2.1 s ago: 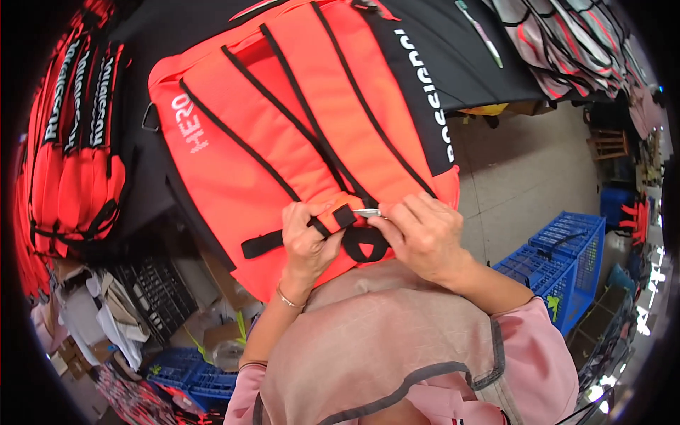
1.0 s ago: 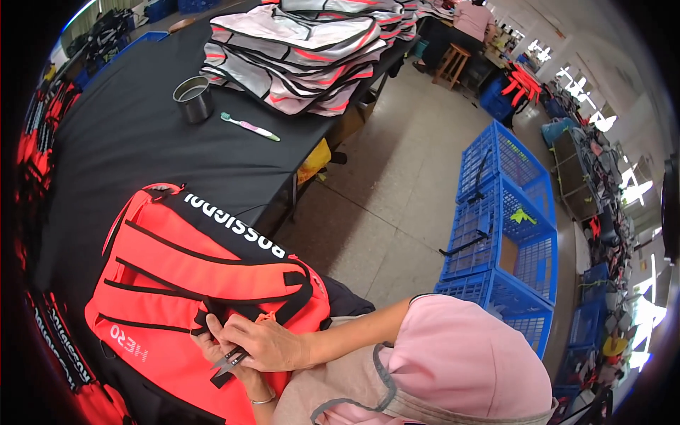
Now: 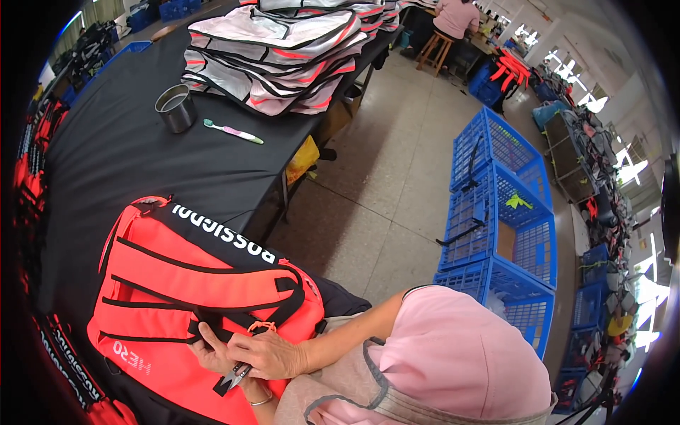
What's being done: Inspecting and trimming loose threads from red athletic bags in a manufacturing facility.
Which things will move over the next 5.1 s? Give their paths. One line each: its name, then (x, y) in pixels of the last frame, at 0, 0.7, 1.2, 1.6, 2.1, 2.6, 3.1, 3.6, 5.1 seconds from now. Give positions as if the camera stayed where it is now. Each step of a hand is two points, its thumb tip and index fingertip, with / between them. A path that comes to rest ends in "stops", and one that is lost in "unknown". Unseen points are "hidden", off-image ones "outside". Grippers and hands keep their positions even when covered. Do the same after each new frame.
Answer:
red and black Rossignol backpack: (204, 297) (202, 302) (204, 297) (201, 303) (189, 328) (189, 326) (195, 329) (192, 333) (184, 333)
black thread snips with orange cord: (238, 374) (241, 375) (246, 380) (243, 378) (248, 298) (256, 311) (232, 335) (210, 238) (143, 267)
left hand: (197, 323)/(209, 331) (199, 325)/(212, 337) (201, 324)/(212, 335) (200, 328)/(209, 334) (250, 335)/(236, 330) (261, 343)/(252, 343) (238, 355)/(216, 352) (234, 374)/(218, 367) (180, 329)/(140, 328)
right hand: (244, 372)/(232, 354) (241, 374)/(234, 359) (246, 376)/(236, 363) (244, 375)/(230, 357) (246, 319)/(238, 287) (254, 317)/(254, 302) (231, 329)/(220, 322) (198, 248)/(222, 253) (159, 281)/(126, 251)

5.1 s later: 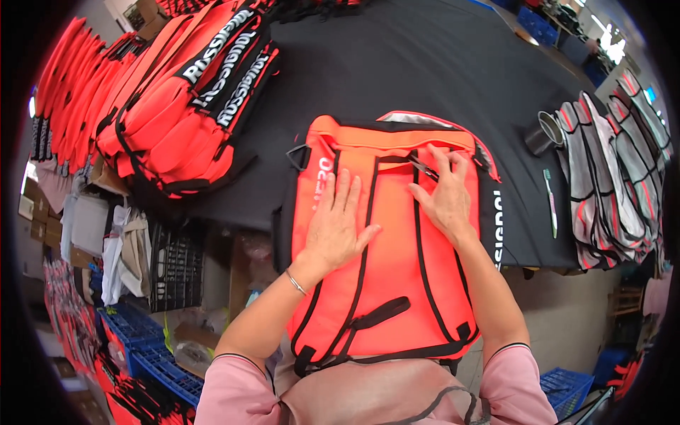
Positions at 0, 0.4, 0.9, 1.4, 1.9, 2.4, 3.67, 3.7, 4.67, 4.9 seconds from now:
red and black Rossignol backpack: (388, 239) (382, 244) (368, 244) (360, 252) (363, 253) (388, 247) (382, 249) (382, 249) (397, 244) (404, 242)
black thread snips with orange cord: (425, 169) (440, 198) (337, 185) (346, 197) (360, 192) (402, 205) (377, 183) (377, 183) (406, 183) (518, 148)
left hand: (378, 227)/(356, 178) (351, 228)/(345, 201) (296, 252)/(292, 229) (309, 264)/(291, 253) (322, 312)/(321, 281) (341, 310)/(323, 302) (343, 314)/(331, 314) (344, 314)/(332, 314) (341, 316)/(328, 314) (339, 315)/(324, 311)
right hand: (416, 189)/(433, 145) (432, 203)/(438, 183) (306, 193)/(313, 191) (300, 204)/(325, 227) (313, 201)/(334, 220) (361, 216)/(353, 217) (339, 190)/(366, 201) (340, 189)/(367, 202) (364, 185)/(368, 202) (491, 136)/(487, 139)

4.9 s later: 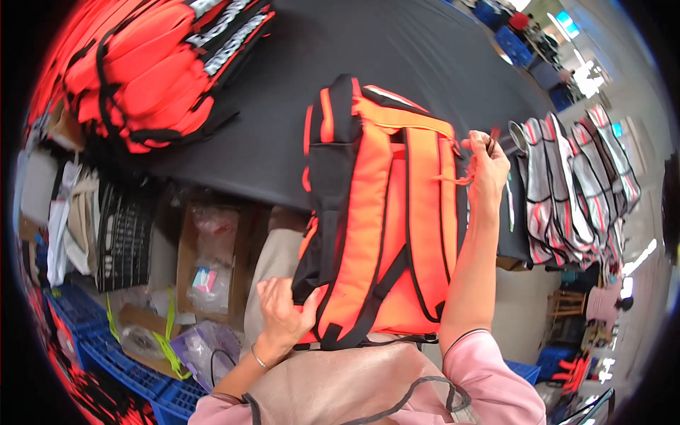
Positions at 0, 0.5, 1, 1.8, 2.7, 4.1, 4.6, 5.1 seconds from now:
red and black Rossignol backpack: (382, 218) (358, 219) (373, 214) (379, 215) (379, 214) (382, 216) (380, 215) (373, 226)
black thread snips with orange cord: (491, 146) (479, 168) stops
white and green toothbrush: (510, 204) (501, 192) (398, 148) (373, 142) (359, 141) (366, 184) (501, 156) (506, 196)
left hand: (314, 291)/(300, 287) (287, 293)/(275, 279) (312, 293)/(303, 290) (322, 288)/(314, 288) (322, 288)/(312, 289) (323, 286)/(311, 283) (321, 286)/(306, 283) (321, 288)/(283, 257)
right hand: (475, 131)/(470, 133) (499, 191)/(507, 189) (427, 175)/(418, 142) (409, 164)/(389, 137) (399, 165)/(378, 137) (401, 199)/(379, 178) (508, 174)/(506, 164) (509, 210)/(507, 203)

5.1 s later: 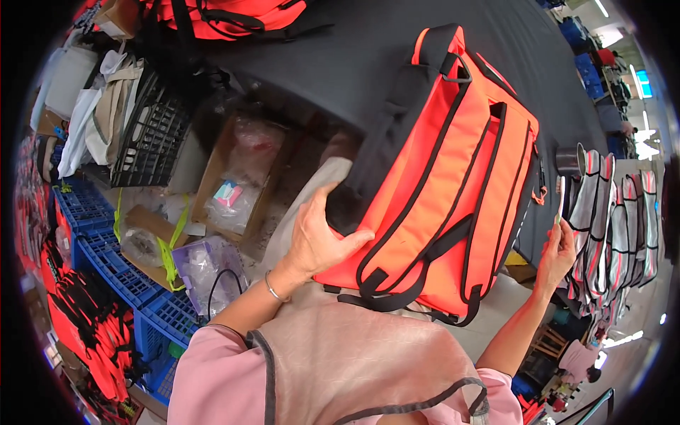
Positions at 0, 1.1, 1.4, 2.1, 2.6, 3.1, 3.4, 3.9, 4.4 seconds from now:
red and black Rossignol backpack: (438, 186) (398, 156) (397, 143) (408, 151) stops
white and green toothbrush: (560, 210) (559, 212) (558, 211) (577, 167) (579, 153) (573, 164) (574, 158) (523, 138) (483, 99)
left hand: (369, 231)/(340, 185) (288, 160)/(292, 157) (304, 87)/(304, 46) (446, 170)/(460, 120) (439, 149)/(449, 104) (440, 141)/(449, 100) (445, 111)/(458, 72) (460, 170)/(470, 122) unknown
right hand: (559, 224)/(558, 217) (551, 225)/(555, 215) (557, 226)/(559, 218) (581, 172)/(578, 173) (572, 162)/(570, 160) (569, 171)/(567, 169) (572, 167)/(571, 164) (530, 161)/(529, 154) (497, 111)/(497, 110)

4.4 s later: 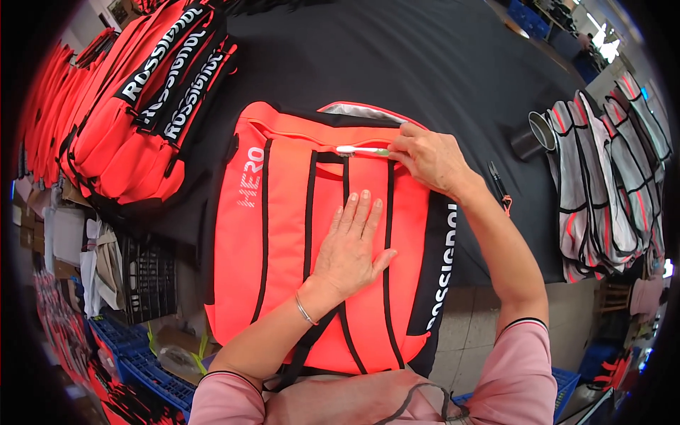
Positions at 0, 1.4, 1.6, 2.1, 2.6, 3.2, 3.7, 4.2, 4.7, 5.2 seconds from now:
white and green toothbrush: (374, 151) (374, 151) (395, 157) (341, 149) (339, 152) (344, 146) (298, 146) (301, 145) (317, 137) (360, 148)
right hand: (394, 154)/(398, 151) (391, 155)/(398, 156) (415, 161)/(419, 158) (371, 149)/(368, 142) (368, 154)/(368, 148) (378, 148)/(374, 141) (327, 146)/(329, 144) (328, 149)/(329, 145) (343, 132)/(345, 130) (398, 148)/(395, 142)

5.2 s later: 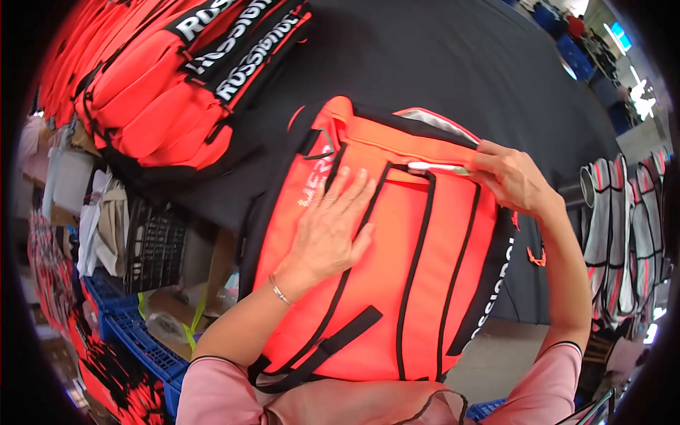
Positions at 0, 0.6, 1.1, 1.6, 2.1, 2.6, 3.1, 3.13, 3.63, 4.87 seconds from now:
red and black Rossignol backpack: (377, 244) (377, 244) (377, 244) (377, 244) (377, 244) (377, 244) (377, 244) (377, 244) (377, 244) (376, 261)
white and green toothbrush: (444, 167) (448, 163) (538, 186) (562, 266) (562, 279) stops
right hand: (477, 176)/(476, 168) (477, 170)/(480, 171) (556, 207)/(556, 200) (562, 281)/(567, 274) (355, 266)/(360, 257) (328, 261)/(333, 256) (348, 292)/(357, 284) (369, 288)/(379, 278) (422, 296)/(452, 257) (476, 291)/(493, 284)

